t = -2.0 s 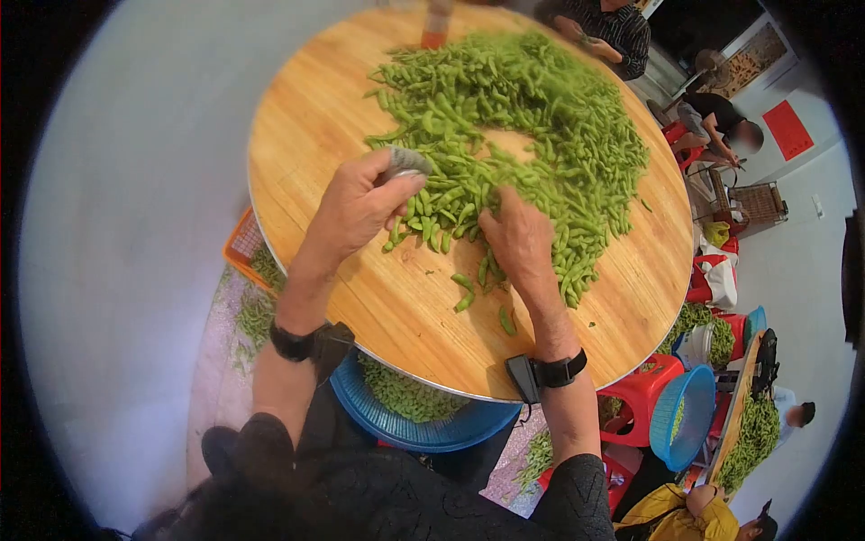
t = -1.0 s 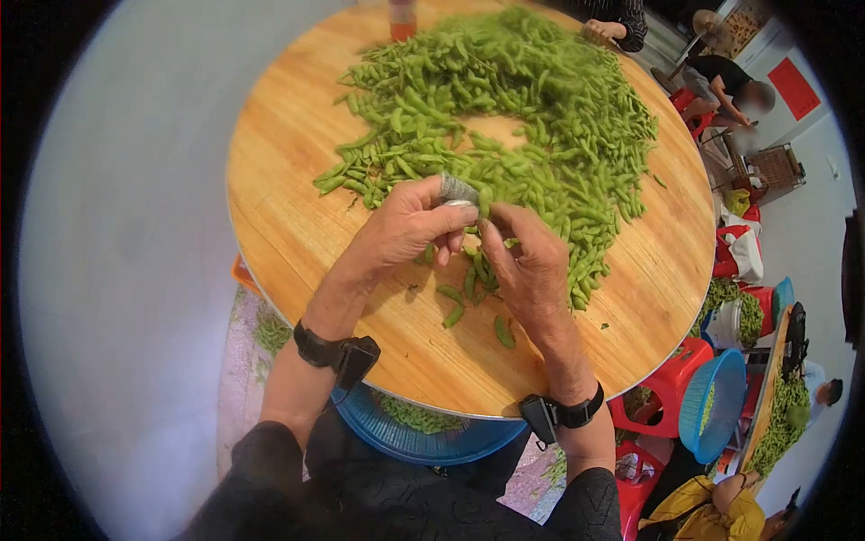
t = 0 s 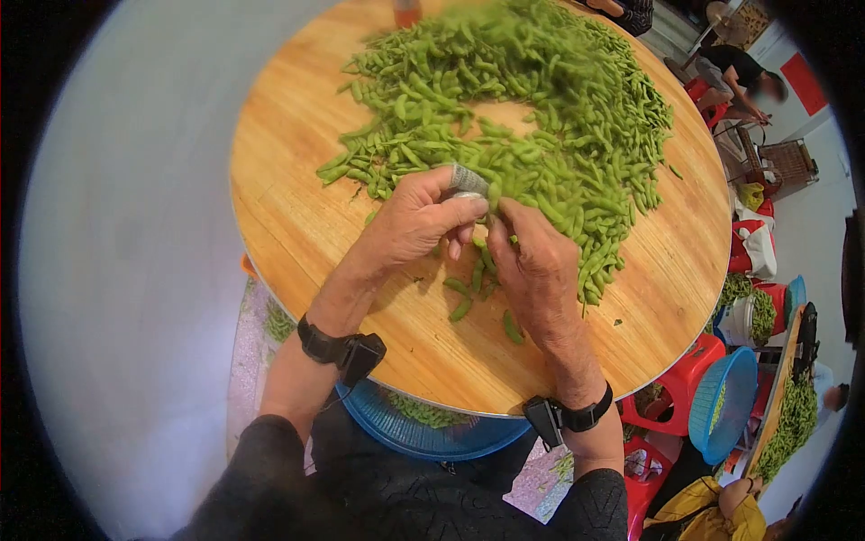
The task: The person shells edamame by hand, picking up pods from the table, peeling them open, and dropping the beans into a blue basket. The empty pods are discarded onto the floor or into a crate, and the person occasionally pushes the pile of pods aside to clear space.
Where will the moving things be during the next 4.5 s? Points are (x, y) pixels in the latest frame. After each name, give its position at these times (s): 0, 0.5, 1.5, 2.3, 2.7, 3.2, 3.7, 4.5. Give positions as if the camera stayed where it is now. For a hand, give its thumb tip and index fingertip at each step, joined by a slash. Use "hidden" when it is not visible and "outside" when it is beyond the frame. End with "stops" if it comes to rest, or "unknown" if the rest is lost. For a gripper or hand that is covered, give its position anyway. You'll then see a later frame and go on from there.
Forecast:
green edamame pod: (493, 197) (493, 195) (500, 207) (497, 206) (503, 218) (484, 270) (348, 290) hidden
left hand: (480, 202)/(478, 210) (479, 198)/(478, 208) (484, 209)/(487, 216) (482, 204)/(483, 211) (490, 219)/(489, 224) (467, 269)/(469, 270) (330, 291)/(340, 291) (254, 309)/(259, 307)
right hand: (496, 227)/(502, 205) (496, 218)/(485, 210) (506, 207)/(490, 211) (504, 214)/(488, 218) (509, 223)/(498, 235) (487, 288)/(474, 302) (448, 321)/(446, 308) (429, 435)/(429, 420)

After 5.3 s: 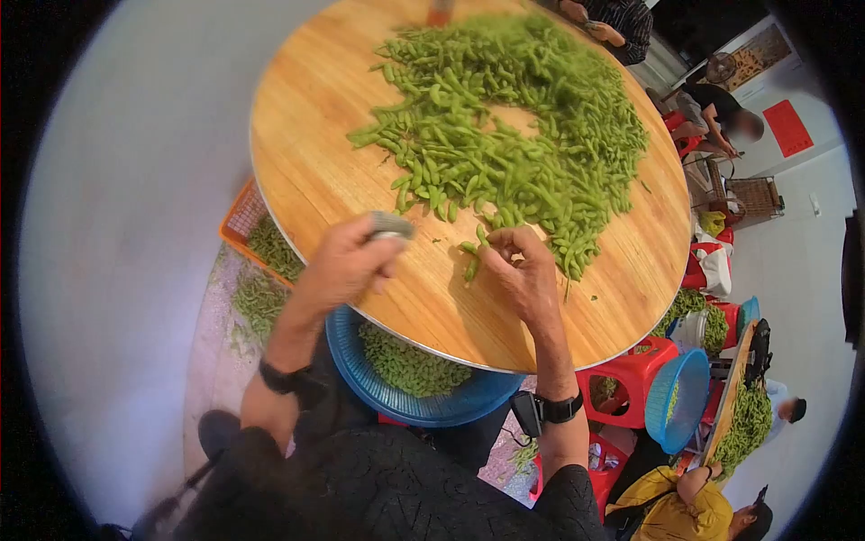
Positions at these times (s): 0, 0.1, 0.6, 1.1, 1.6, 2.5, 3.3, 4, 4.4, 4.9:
left hand: (398, 237)/(407, 234) (441, 246)/(449, 243) (467, 237)/(465, 247) (462, 243)/(465, 245) (462, 245)/(464, 247) (466, 242)/(463, 249) (464, 246)/(463, 250) (471, 256)/(466, 260) (470, 260)/(462, 261) (475, 251)/(476, 254)
right hand: (489, 251)/(494, 242) (481, 249)/(486, 237) (479, 252)/(483, 234) (476, 254)/(483, 238) (477, 255)/(483, 239) (479, 251)/(472, 243) (477, 244)/(472, 239) (495, 236)/(477, 244) (496, 240)/(476, 246) (490, 246)/(477, 259)

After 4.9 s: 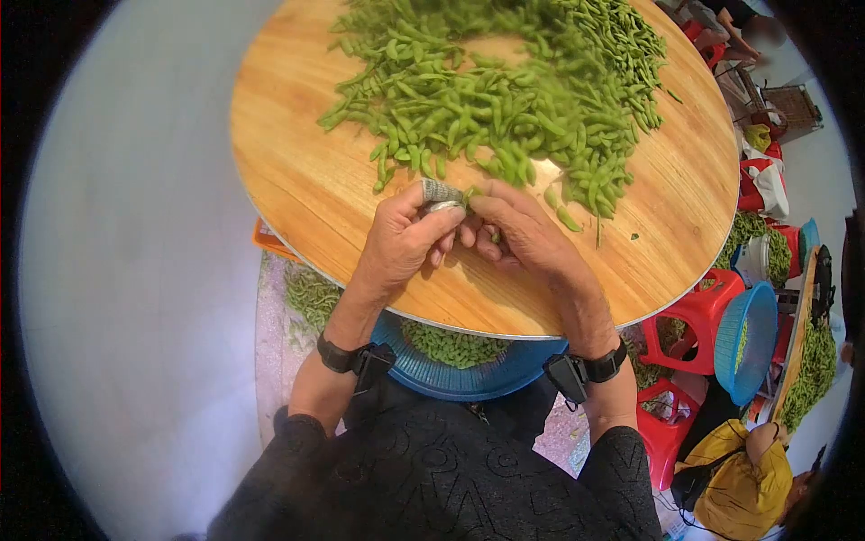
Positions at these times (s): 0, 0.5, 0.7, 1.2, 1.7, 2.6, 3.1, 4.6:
green edamame pod: (468, 196) (449, 193) (349, 198) hidden hidden hidden hidden hidden
green edamame pod: (463, 232) (463, 232) (463, 232) (463, 232) (463, 232) (445, 239) (446, 241) (459, 250)
shelled edamame beans: (495, 234) (499, 233) (496, 227) (447, 333) hidden hidden hidden hidden
left hand: (457, 208)/(462, 211) (436, 202)/(442, 203) (335, 209)/(341, 198) (269, 280)/(270, 282) (267, 275)/(270, 277) (426, 258)/(434, 253) (431, 258)/(438, 253) (445, 266)/(441, 273)
right hand: (476, 199)/(467, 216) (483, 202)/(464, 206) (494, 202)/(470, 209) (470, 311)/(430, 306) (478, 305)/(469, 285) (452, 259)/(455, 244) (452, 262)/(458, 248) (464, 265)/(464, 261)

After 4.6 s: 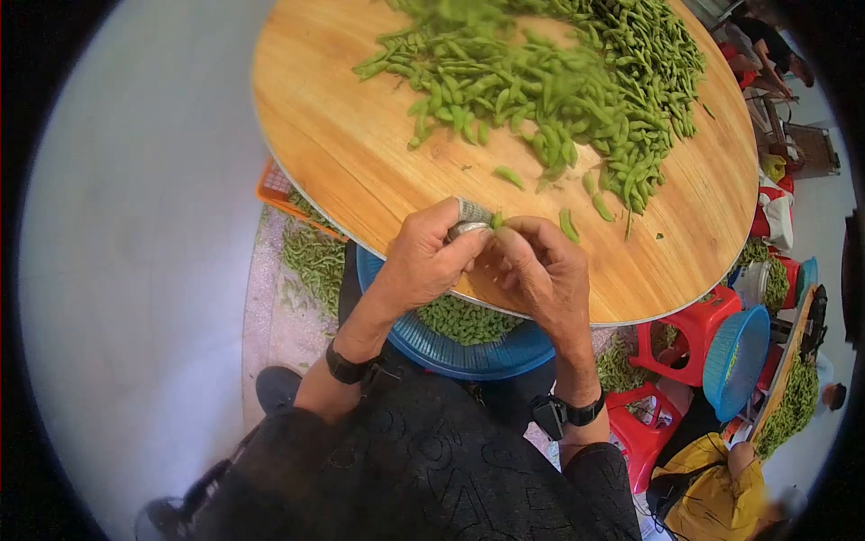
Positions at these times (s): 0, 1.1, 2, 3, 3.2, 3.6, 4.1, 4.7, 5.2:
green edamame pod: (496, 220) (501, 226) (471, 220) hidden hidden hidden hidden hidden hidden
green edamame pod: (508, 176) (508, 176) (508, 176) (508, 176) (502, 170) (500, 208) (488, 231) (484, 239) (485, 228)
left hand: (483, 234)/(477, 242) (490, 240)/(485, 245) (458, 233)/(459, 231) (280, 232)/(280, 241) (272, 220)/(279, 214) (452, 220)/(462, 212) (469, 233)/(472, 236) (464, 236)/(467, 242) (467, 225)/(474, 232)
right hand: (504, 235)/(502, 232) (515, 224)/(499, 221) (519, 243)/(494, 238) (522, 199)/(521, 183) (517, 182)/(520, 169) (511, 219)/(504, 221) (503, 242)/(502, 234) (501, 250)/(500, 241) (495, 243)/(501, 225)

